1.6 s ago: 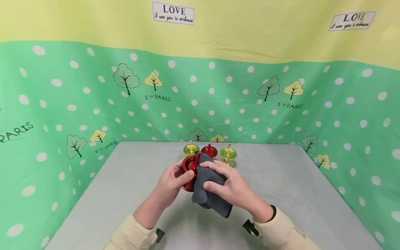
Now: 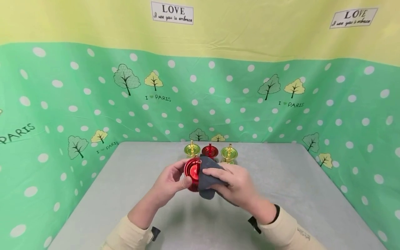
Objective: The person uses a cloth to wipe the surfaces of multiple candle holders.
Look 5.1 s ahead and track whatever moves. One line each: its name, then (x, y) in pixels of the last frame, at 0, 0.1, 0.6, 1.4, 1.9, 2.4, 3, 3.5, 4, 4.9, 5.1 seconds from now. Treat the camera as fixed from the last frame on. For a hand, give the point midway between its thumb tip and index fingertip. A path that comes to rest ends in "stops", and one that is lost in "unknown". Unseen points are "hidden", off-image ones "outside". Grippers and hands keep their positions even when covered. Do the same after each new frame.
red metallic candle holder: (194, 174) (195, 178) (193, 169) (192, 171) (197, 168) (193, 176) (188, 190) (190, 159) (196, 160) (200, 158) (201, 156)
dark gray cloth: (211, 178) (212, 181) (206, 177) (206, 178) (210, 177) (210, 183) (215, 195) (210, 180) (209, 173) (217, 152) (218, 151)
left hand: (195, 170) (194, 172) (194, 164) (192, 168) (194, 162) (194, 163) (192, 179) (186, 151) (193, 153) (203, 158) (199, 158)
right hand: (202, 181) (203, 182) (199, 179) (200, 181) (202, 176) (202, 179) (203, 193) (204, 166) (207, 160) (213, 155) (216, 152)

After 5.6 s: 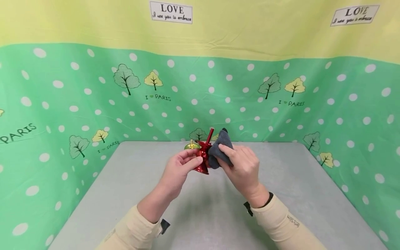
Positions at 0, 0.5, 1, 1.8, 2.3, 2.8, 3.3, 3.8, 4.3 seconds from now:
dark gray cloth: (219, 149) (218, 149) (217, 151) (216, 151) (214, 153) (214, 152) (215, 150) (212, 171) (213, 169)
right hand: (216, 150) (214, 151) (213, 153) (212, 154) (210, 156) (210, 155) (211, 154) (203, 160) (207, 158)

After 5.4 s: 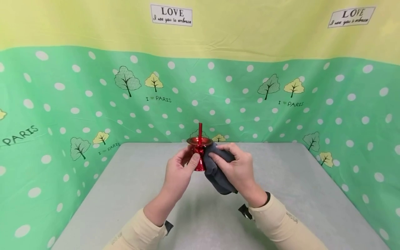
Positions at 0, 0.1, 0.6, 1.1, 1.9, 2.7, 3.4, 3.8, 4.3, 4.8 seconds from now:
red metallic candle holder: (199, 151) (200, 149) (198, 152) (197, 152) (195, 152) (196, 153) (196, 152) (196, 152) (194, 154) (191, 149)
dark gray cloth: (219, 169) (217, 170) (215, 173) (218, 172) (216, 173) (214, 173) (214, 173) (209, 173) (216, 175) (212, 175)
right hand: (211, 153) (210, 154) (206, 159) (208, 152) (205, 155) (205, 158) (204, 156) (203, 159) (205, 156) (201, 161)

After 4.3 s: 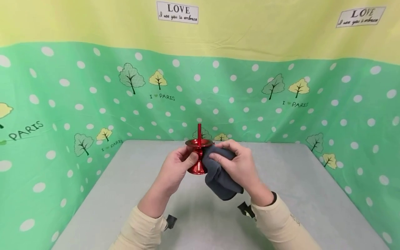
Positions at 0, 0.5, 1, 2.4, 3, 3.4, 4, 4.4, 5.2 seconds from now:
red metallic candle holder: (198, 153) (195, 148) (197, 150) (199, 151) (198, 153) (200, 151) (194, 150) (196, 151) (194, 167)
dark gray cloth: (221, 174) (216, 174) hidden (211, 178) (222, 181) (207, 170) (211, 174) (205, 181) (222, 188)
left hand: (198, 151) (196, 147) (197, 148) (198, 148) (197, 153) (198, 147) (195, 147) (199, 150) (195, 171)

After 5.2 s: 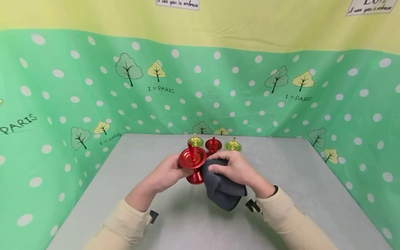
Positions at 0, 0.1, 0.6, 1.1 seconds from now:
red metallic candle holder: (194, 164) (193, 170) (167, 147) (177, 146)
dark gray cloth: (222, 185) (227, 188) (250, 188) (264, 189)
left hand: (194, 168) (192, 170) (167, 150) (176, 150)
right hand: (205, 167) (208, 169) (233, 171) (248, 170)

